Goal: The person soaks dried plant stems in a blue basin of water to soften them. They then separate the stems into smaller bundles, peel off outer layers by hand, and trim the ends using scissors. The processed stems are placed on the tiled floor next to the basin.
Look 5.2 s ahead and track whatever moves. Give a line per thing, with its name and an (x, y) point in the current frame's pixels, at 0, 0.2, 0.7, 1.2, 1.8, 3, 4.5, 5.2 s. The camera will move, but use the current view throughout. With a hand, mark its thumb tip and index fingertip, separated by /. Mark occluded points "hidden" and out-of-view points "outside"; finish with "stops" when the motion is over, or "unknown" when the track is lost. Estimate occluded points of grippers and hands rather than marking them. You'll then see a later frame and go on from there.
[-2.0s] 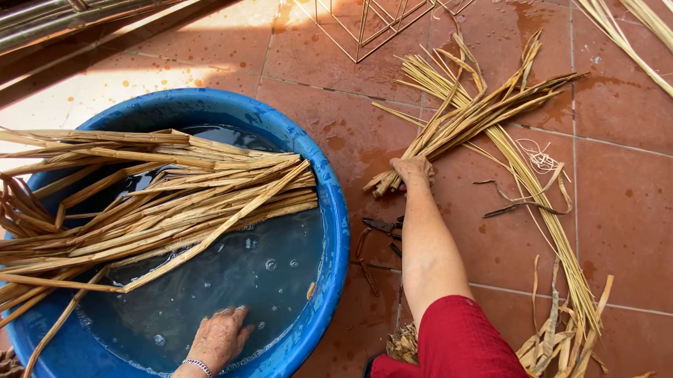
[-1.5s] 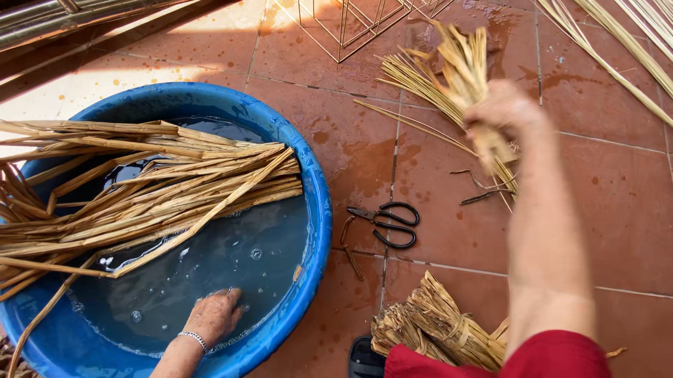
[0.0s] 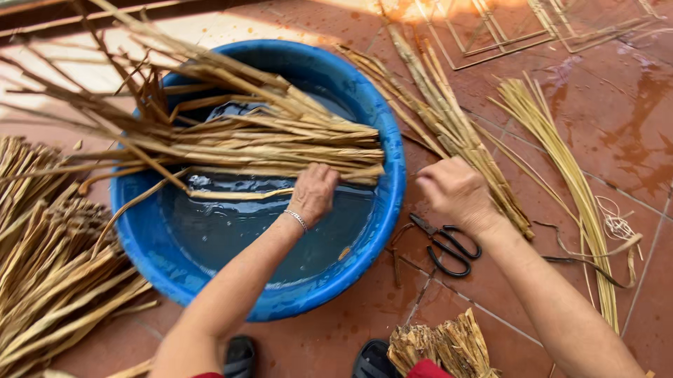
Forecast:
small bunch of long tan stems: (200, 193) (208, 213) (227, 230) (253, 224) (285, 215) (262, 228) (249, 225) (268, 245)
left hand: (331, 189)/(334, 180) (301, 215)/(305, 208) (320, 200)/(323, 209) (340, 199)/(338, 210) (267, 221)/(267, 220) (341, 198)/(342, 209) (239, 211)/(243, 210) (299, 190)/(306, 179)
right hand: (422, 186)/(427, 177) (350, 219)/(355, 216) (325, 183)/(323, 182) (369, 177)/(358, 179) (503, 156)/(495, 150) (344, 189)/(342, 192) (391, 171)/(390, 179) (366, 186)/(369, 190)

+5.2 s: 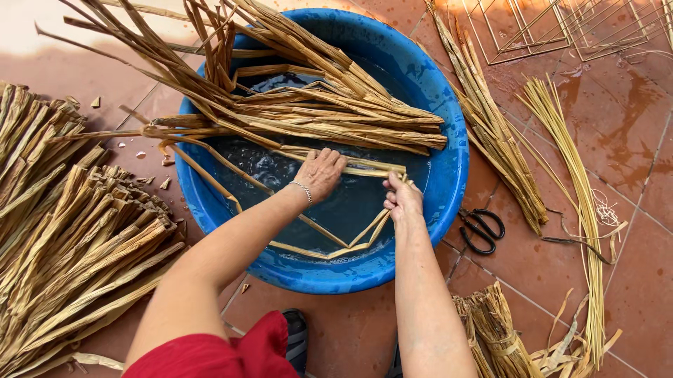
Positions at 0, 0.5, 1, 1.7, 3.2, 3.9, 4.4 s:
small bunch of long tan stems: (289, 231) (281, 224) (281, 207) (307, 206) (278, 218) (274, 222) (275, 223)
left hand: (332, 176)/(339, 165) (373, 185)/(365, 185) (379, 183)/(370, 191) (362, 212)/(350, 214) (342, 189)/(346, 178) (367, 196)/(363, 204) (365, 194)/(360, 209)
right hand: (392, 174)/(394, 178) (382, 176)/(380, 178) (396, 162)/(389, 164) (496, 146)/(490, 143) (381, 168)/(384, 163) (383, 170)/(377, 177) (389, 169)/(379, 173)

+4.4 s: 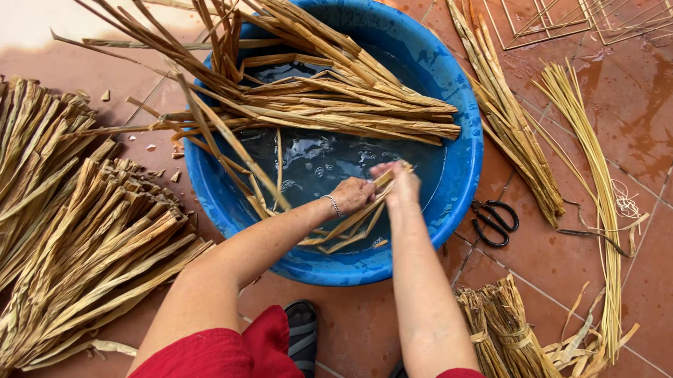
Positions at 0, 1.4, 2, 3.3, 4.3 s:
small bunch of long tan stems: (286, 213) (390, 203) (389, 176) (415, 179) (413, 161)
left hand: (376, 185)/(371, 201) (388, 207)/(388, 201) (304, 183)/(304, 184) (312, 188)/(315, 182) (347, 188)/(339, 180)
right hand: (401, 160)/(391, 164) (558, 166)/(547, 168) (560, 140)/(544, 141) (584, 163)/(586, 166) (391, 155)/(381, 158)

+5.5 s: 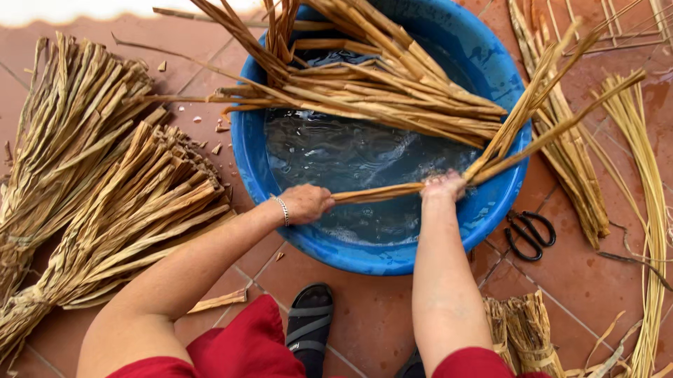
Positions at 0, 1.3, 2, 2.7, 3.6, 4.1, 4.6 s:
small bunch of long tan stems: (447, 184) (372, 193) (334, 188) (497, 130) outside (601, 124) (558, 122)
left hand: (334, 201)/(326, 207) (363, 204)/(360, 194) (302, 181)/(302, 180) (365, 178)/(357, 171) (522, 11)/outside (465, 157)/(465, 146) (398, 149)/(403, 127)
right hand: (456, 171)/(448, 174) (402, 163)/(396, 166) (437, 152)/(429, 168) outside outside (610, 212)/(613, 209) (593, 199)/(602, 197)

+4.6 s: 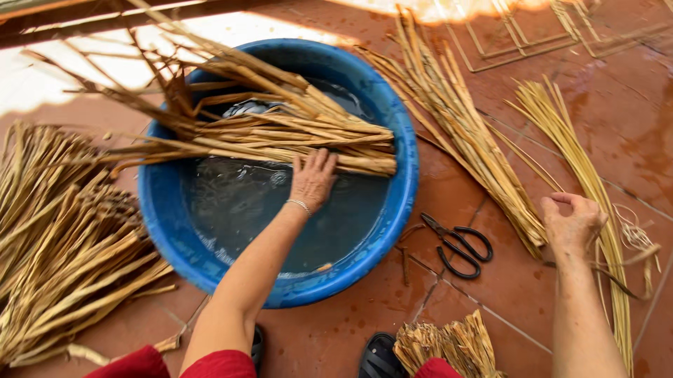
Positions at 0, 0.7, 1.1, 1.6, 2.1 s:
single long tan stem: hidden (252, 172) (257, 168) (249, 186) (283, 181)
left hand: (333, 175)/(333, 155) (313, 204)/(309, 199) (314, 182)/(329, 187) (267, 173)/(271, 172) (236, 158)/(245, 159)
right hand: (544, 203)/(553, 200) (339, 209)/(343, 205) (323, 197)/(329, 200) (336, 247)/(349, 252) (467, 233)/(478, 245)

